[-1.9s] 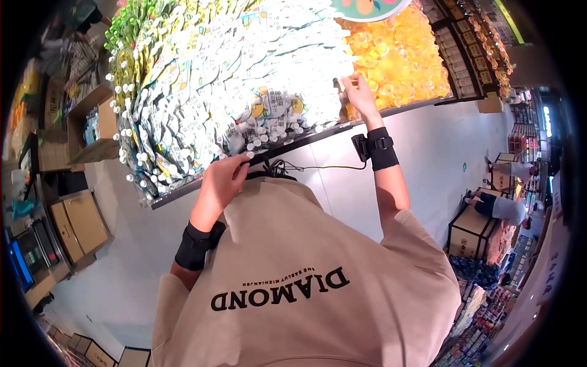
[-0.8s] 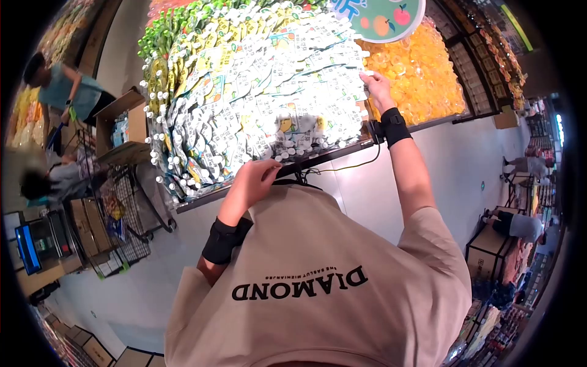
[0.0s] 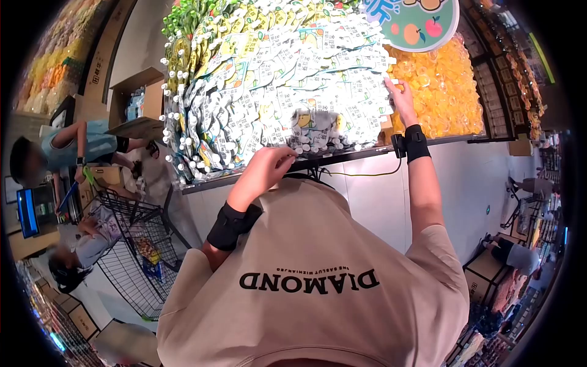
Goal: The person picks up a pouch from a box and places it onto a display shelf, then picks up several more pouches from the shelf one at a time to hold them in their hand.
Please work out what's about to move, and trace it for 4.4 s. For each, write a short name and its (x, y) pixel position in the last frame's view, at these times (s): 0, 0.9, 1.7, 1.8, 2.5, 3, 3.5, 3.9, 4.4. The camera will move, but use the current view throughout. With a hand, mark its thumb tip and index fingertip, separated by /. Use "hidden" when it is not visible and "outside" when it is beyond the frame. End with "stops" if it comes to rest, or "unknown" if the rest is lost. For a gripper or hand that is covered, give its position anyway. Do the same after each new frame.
bunch of white and blue juice pouches: (378, 92) (400, 97) (331, 134) (291, 163) (221, 192) (203, 195) (198, 199) (213, 202) (206, 198)
white and blue juice pouch: hidden hidden hidden hidden (262, 79) (226, 88) (195, 102) hidden hidden
white and blue juice pouch: hidden hidden hidden hidden (217, 198) (204, 199) (200, 204) (222, 200) (263, 89)
left hand: (293, 158)/(294, 153) (282, 158)/(286, 153) (257, 118)/(296, 113) (245, 123)/(287, 128) (209, 200)/(229, 158) (191, 199)/(202, 176) (191, 203)/(199, 155) (209, 199)/(218, 158) (199, 192)/(201, 161)
right hand: (386, 78)/(390, 82) (418, 90)/(419, 90) (362, 97)/(360, 88) (312, 121)/(310, 115) (279, 64)/(290, 61) (238, 87)/(245, 81) (208, 130)/(211, 123) (222, 171)/(222, 157) (282, 65)/(286, 71)

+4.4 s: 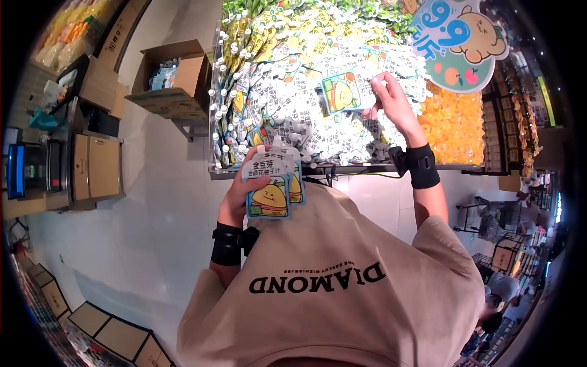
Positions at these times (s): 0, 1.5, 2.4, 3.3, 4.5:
bunch of white and blue juice pouches: (273, 183) (285, 179) (266, 179) (255, 174) (309, 187)
white and blue juice pouch: (348, 93) (313, 76) hidden hidden hidden
yellow juice pouch: hidden hidden (317, 35) (299, 34) (288, 32)
left hand: (270, 176)/(269, 145) (283, 174)/(283, 141) (263, 176)/(261, 143) (252, 171)/(249, 140) (317, 174)/(321, 138)
right hand: (373, 78)/(371, 84) (324, 67)/(327, 66) (336, 26)/(343, 24) (314, 27)/(321, 23) (337, 150)/(340, 144)

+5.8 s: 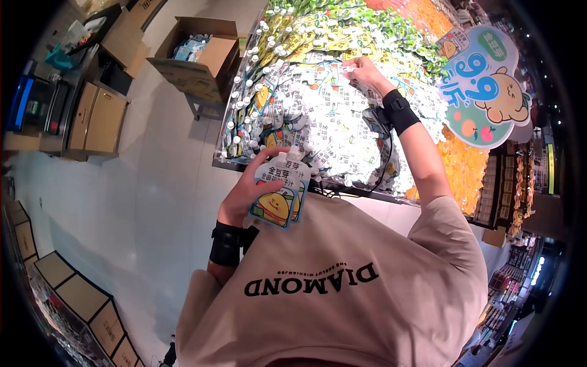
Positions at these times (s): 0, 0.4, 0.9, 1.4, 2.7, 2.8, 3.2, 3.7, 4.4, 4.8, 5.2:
bunch of white and blue juice pouches: (279, 193) (282, 195) (295, 196) (282, 197) (338, 139) (368, 102) (358, 75) (330, 77) hidden hidden hidden
white and blue juice pouch: (330, 72) (327, 72) (345, 78) hidden hidden hidden hidden hidden hidden hidden hidden
white and blue juice pouch: (296, 187) (302, 187) (324, 169) (353, 75) (362, 78) hidden hidden hidden hidden hidden hidden
left hand: (286, 184)/(287, 151) (289, 183)/(289, 149) (304, 177)/(298, 167) (288, 173)/(283, 168) (307, 134)/(305, 129) (299, 136)/(303, 133) (289, 153)/(295, 156) (282, 155)/(288, 159) (323, 185)/(322, 185) (360, 201)/(360, 198) (380, 203)/(381, 203)
right hand: (342, 72)/(340, 66) (339, 71)/(339, 59) (332, 149)/(331, 151) (371, 65)/(372, 66) (358, 119)/(358, 112) (386, 90)/(388, 82) (374, 68)/(380, 66) (338, 75)/(339, 77) (421, 126)/(424, 119) (430, 153)/(432, 153) (421, 141)/(412, 139)

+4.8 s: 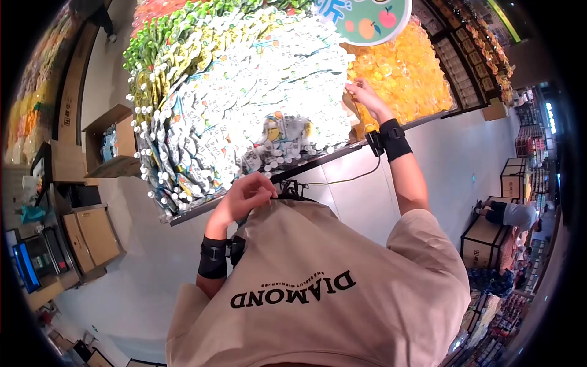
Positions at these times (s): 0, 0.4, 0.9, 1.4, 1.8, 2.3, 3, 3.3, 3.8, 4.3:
white and blue juice pouch: hidden hidden (329, 103) (375, 102) (346, 174) (250, 103) (198, 122) (192, 125) (190, 119) hidden
white and blue juice pouch: hidden hidden hidden (372, 81) (306, 171) (217, 207) (198, 215) (203, 205) (213, 165) (226, 123)
left hand: (270, 193)/(270, 189) (300, 178)/(302, 177) (317, 172)/(319, 171) (317, 161)/(320, 159) (301, 167)/(301, 153) (212, 215)/(215, 195) (189, 222)/(195, 203) (193, 213)/(195, 193) (194, 197)/(201, 188) (196, 193)/(206, 190)
right hand: (345, 83)/(352, 80) (329, 78)/(322, 82) (326, 82)/(321, 82) (386, 87)/(379, 85) (336, 153)/(339, 159) (255, 86)/(251, 81) (205, 113)/(211, 107) (203, 121)/(206, 114) (224, 139)/(226, 134) (228, 110)/(233, 99)

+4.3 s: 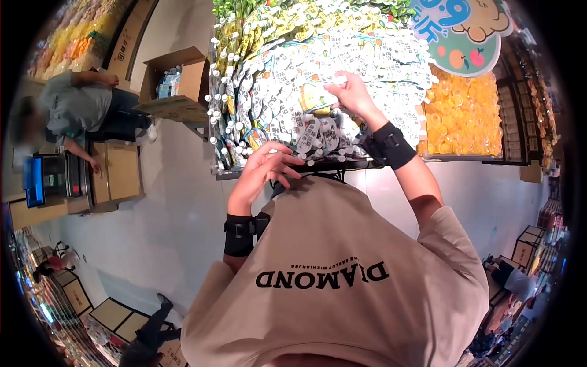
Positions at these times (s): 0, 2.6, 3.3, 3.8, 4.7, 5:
stack of white and blue juice pouches: hidden hidden (429, 87) (454, 129) (388, 166) (391, 159)

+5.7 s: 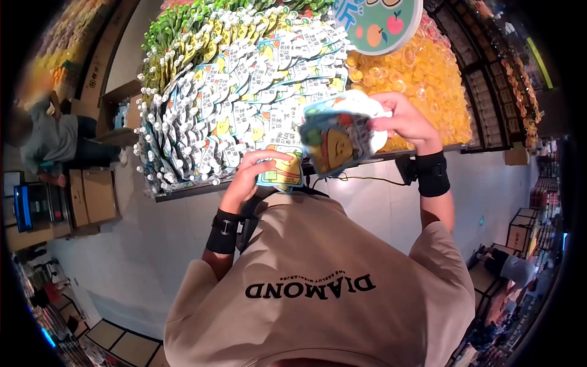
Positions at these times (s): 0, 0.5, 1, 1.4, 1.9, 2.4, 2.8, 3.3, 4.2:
stack of white and blue juice pouches: (281, 162) (234, 201) (213, 209) (188, 206) (174, 202) (181, 199) (187, 193) (188, 202) (198, 198)
white and blue juice pouch: (341, 138) (260, 206) (225, 173) (216, 115) (194, 134) hidden hidden hidden hidden
white and blue juice pouch: hidden hidden (227, 213) (198, 211) (183, 202) (189, 200) (213, 185) (229, 122) (229, 132)
left hand: (273, 158)/(286, 158) (236, 200)/(256, 176) (201, 208)/(214, 183) (175, 209)/(184, 188) (165, 200)/(179, 175) (178, 196)/(199, 171) (183, 198)/(201, 171) (181, 208)/(189, 178) (193, 205)/(197, 180)
right hand: (367, 125)/(358, 112) (259, 180)/(257, 156) (238, 145)/(243, 136) (226, 99)/(230, 96) (202, 127)/(204, 115) (187, 186)/(189, 167) (222, 165)/(230, 154) (237, 110)/(242, 106) (225, 128)/(236, 121)

